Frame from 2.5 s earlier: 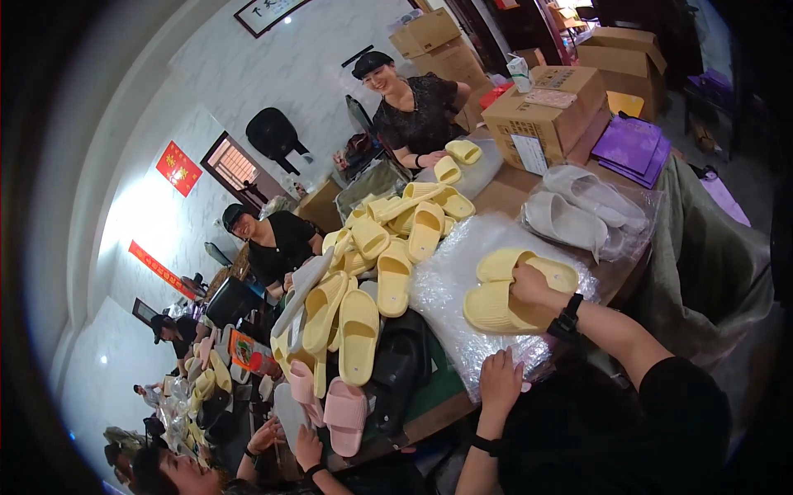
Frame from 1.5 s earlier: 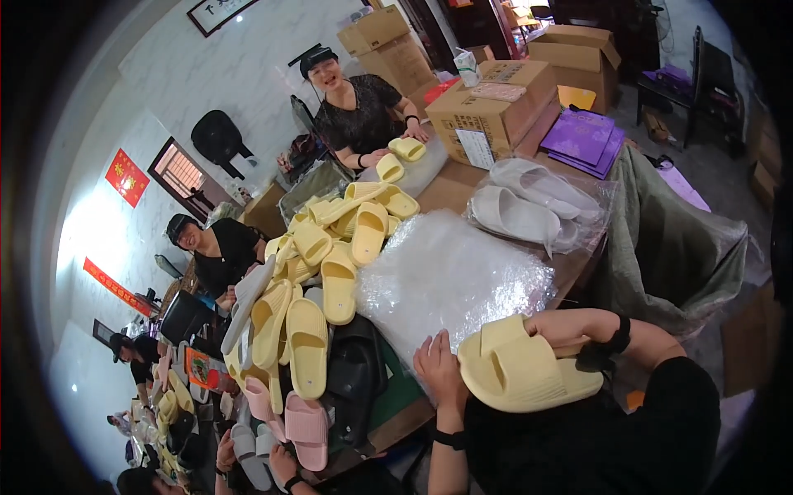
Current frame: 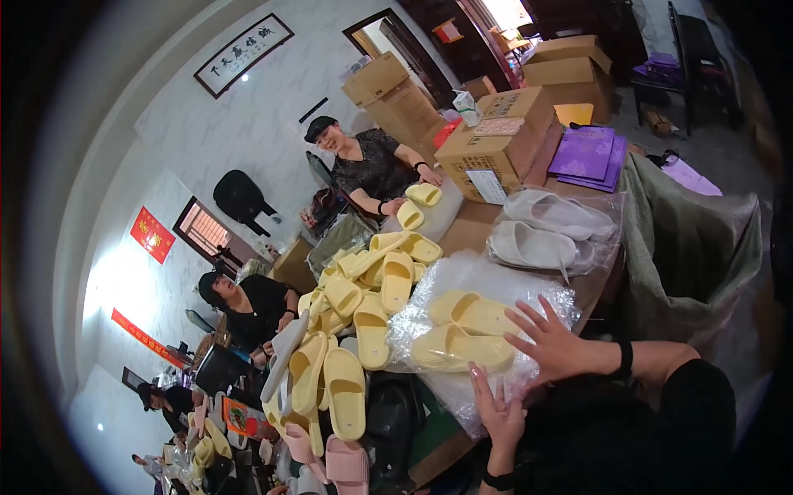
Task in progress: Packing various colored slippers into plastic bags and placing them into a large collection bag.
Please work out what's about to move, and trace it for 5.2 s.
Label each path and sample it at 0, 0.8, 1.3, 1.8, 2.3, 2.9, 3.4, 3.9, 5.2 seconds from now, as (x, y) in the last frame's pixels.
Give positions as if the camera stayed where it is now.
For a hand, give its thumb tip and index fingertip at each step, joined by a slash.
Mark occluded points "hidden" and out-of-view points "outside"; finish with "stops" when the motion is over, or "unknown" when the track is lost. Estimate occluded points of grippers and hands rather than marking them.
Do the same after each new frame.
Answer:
pair of yellow slippers: (468, 332) (460, 220) (493, 220) (481, 218) stops
clear plastic bag: (477, 328) (455, 199) (503, 218) (486, 217) stops
pair of pink slippers: (346, 465) (346, 465) (346, 465) (346, 465) (340, 470) (318, 468) (383, 376) (472, 359) (496, 327)
left hand: (518, 394)/(477, 366) (522, 385)/(508, 369) unknown
right hand: (524, 371)/(502, 333) (453, 160)/(438, 149) (506, 231)/(506, 231) (508, 227)/(497, 211) (504, 375)/(492, 363) (506, 377)/(493, 365) (508, 378)/(495, 365) (521, 388)/(507, 378) (529, 346)/(531, 299)

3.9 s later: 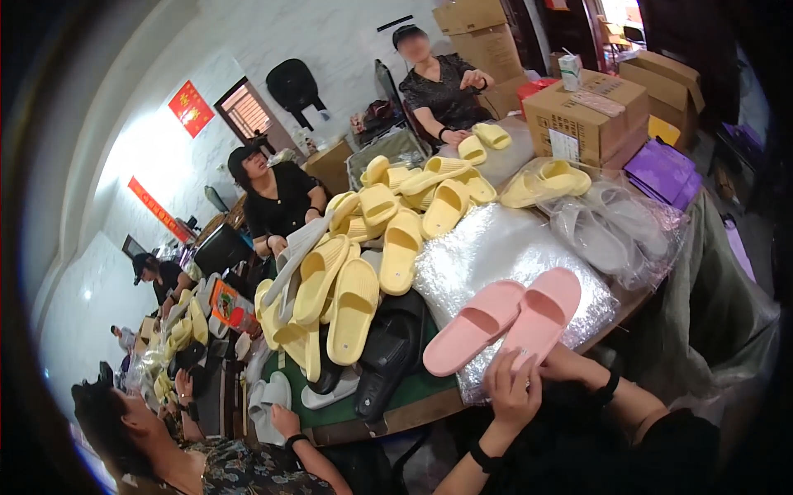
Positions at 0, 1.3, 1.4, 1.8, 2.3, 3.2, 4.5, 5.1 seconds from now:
pair of pink slippers: (508, 322) (530, 296) (528, 298) (527, 299) (527, 284) (543, 269) (538, 285) (529, 287)
left hand: (534, 370)/(530, 352) (512, 343)/(498, 334) (514, 343)/(499, 335) (517, 341)/(499, 333) (531, 331)/(517, 333) outside outside (498, 463)/(495, 447)
right hand: (529, 368)/(520, 353) (551, 329)/(572, 283) (550, 327)/(570, 281) (553, 326)/(568, 281) (568, 274)/(561, 255) (546, 252)/(544, 241) (530, 282)/(531, 272) (519, 297)/(523, 288)

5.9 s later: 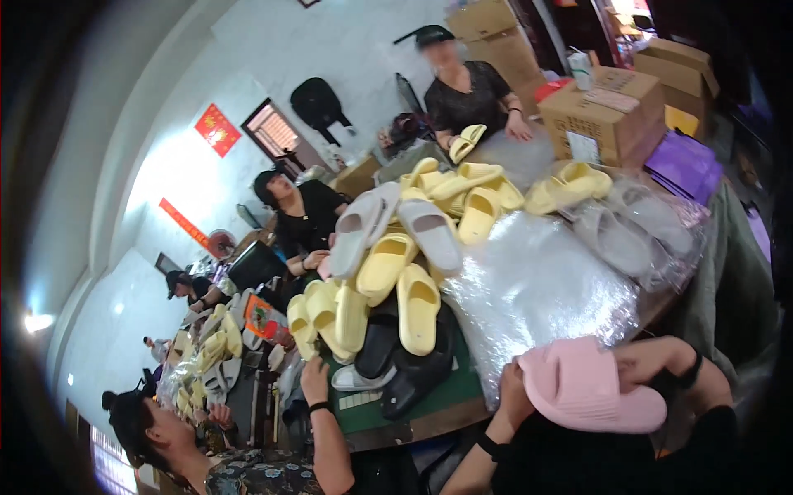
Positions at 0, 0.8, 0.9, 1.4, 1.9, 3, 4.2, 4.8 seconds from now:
pair of pink slippers: (585, 386) (606, 394) (604, 391) (604, 399) (608, 348) (544, 309) (577, 186) (573, 189)
clear plastic bag: (539, 291) (539, 298) (538, 298) (538, 299) (540, 302) (541, 312) (583, 190) (578, 191)
left hand: (547, 383)/(542, 356) (540, 346)/(533, 343) (539, 346)/(531, 343) (538, 355)/(537, 350) (554, 351)/(553, 333) (588, 378)/(588, 361) (560, 371)/(554, 350) (410, 356)/(384, 344)
right hand: (609, 391)/(587, 383) (634, 407)/(608, 394) (634, 405)/(606, 389) (626, 414)/(603, 403) (606, 369)/(614, 358) (571, 379)/(572, 347) (574, 211)/(583, 199) (547, 353)/(541, 335)

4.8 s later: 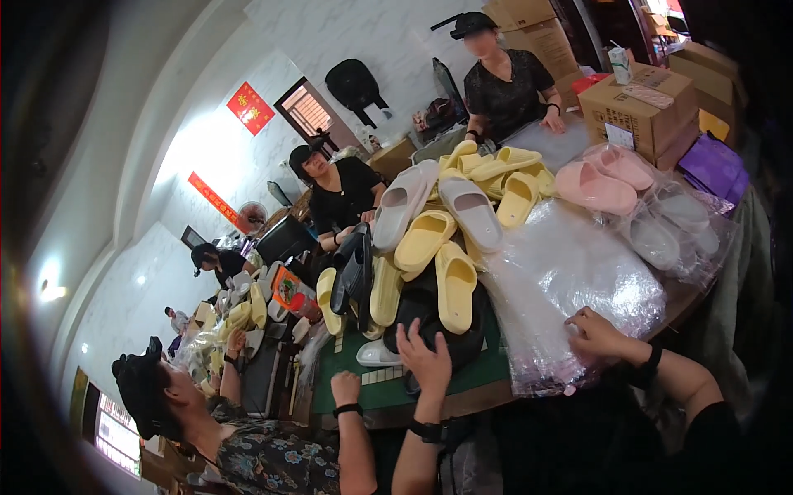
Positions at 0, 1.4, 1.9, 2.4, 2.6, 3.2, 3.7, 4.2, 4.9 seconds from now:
pair of black slippers: (446, 340) (477, 235) (562, 285) (554, 298) (549, 301) (545, 309) (565, 285) (607, 333) (608, 394)
clear plastic bag: (570, 291) (570, 291) (570, 291) (570, 291) (570, 291) (570, 291) (570, 291) (554, 285) (565, 290)
left hand: (438, 335)/(413, 321) (510, 273)/(499, 262) (592, 353)/(590, 329) (586, 367)/(590, 348) (584, 373)/(586, 352) (579, 376)/(583, 353) (594, 367)/(588, 355) (579, 365)/(576, 335) (562, 320)/(558, 317)
right hand: (573, 342)/(569, 323) (569, 345)/(566, 328) (595, 340)/(590, 332) (542, 327)/(540, 317) (524, 334)/(528, 324) (537, 333)/(533, 314) (559, 293)/(569, 272) (652, 357)/(630, 331) (659, 404)/(637, 392)

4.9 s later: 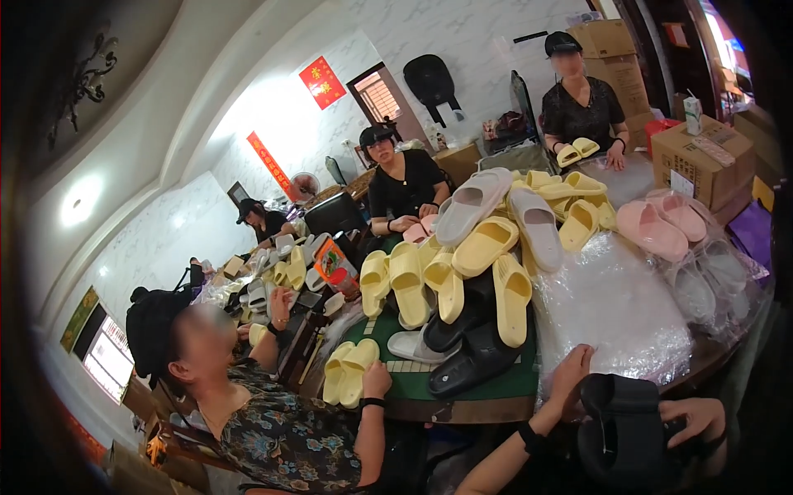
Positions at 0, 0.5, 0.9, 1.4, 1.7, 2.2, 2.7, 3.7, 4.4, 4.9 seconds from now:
pair of black slippers: (623, 427) (630, 420) (636, 364) (639, 367) (611, 318) (603, 311) (615, 298) (664, 203) (671, 202) (671, 202)
clear plastic bag: (607, 319) (604, 318) (602, 317) (606, 323) (613, 322) (618, 319) (626, 303) (673, 219) (680, 219) (680, 219)
pair of yellow slippers: (424, 285) (424, 285) (424, 285) (424, 285) (424, 285) (424, 285) (424, 285) (424, 285) (424, 285) (408, 286)
left hand: (591, 350)/(588, 348) (588, 362)/(587, 353) (591, 348)/(591, 329) (613, 367)/(616, 341) (634, 393)/(647, 365) (619, 379)/(626, 357) (617, 386)/(615, 356) (604, 388)/(599, 373) (481, 316)/(450, 297) (417, 310)/(409, 312)
right hand: (661, 449)/(646, 432) (661, 441)/(649, 424) (649, 389)/(661, 380) (637, 392)/(648, 379) (608, 327)/(613, 303) (626, 411)/(655, 367) (658, 304)/(653, 282) (683, 234)/(691, 196) (592, 380)/(588, 359) (592, 380)/(586, 359)

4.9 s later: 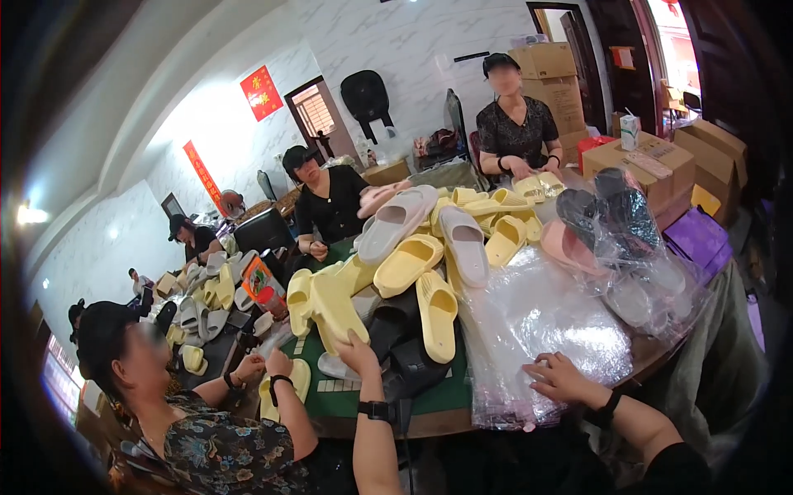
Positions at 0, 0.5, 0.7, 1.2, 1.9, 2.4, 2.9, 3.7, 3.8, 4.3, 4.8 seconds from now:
pair of yellow slippers: (339, 303) (362, 265) (487, 257) (575, 309) (522, 308) (542, 290) (569, 293) (553, 319) (552, 325) (546, 332) (590, 426)
left hand: (350, 328)/(343, 330) (395, 340)/(372, 334) (516, 342)/(489, 323) (553, 392)/(548, 369) (546, 404)/(545, 386) (552, 402)/(549, 387) (550, 403)/(547, 387) (553, 403)/(552, 384) (555, 402)/(553, 384) (551, 401)/(549, 386) (534, 393)/(536, 385)
right hand: (534, 387)/(526, 368) (533, 388)/(525, 369) (530, 387)/(524, 368) (577, 357)/(579, 337) (531, 333)/(536, 291) (535, 313)/(538, 270) (573, 307)/(572, 267) (554, 316)/(550, 303) (552, 323)/(550, 313) (535, 341)/(538, 328) (607, 435)/(585, 420)

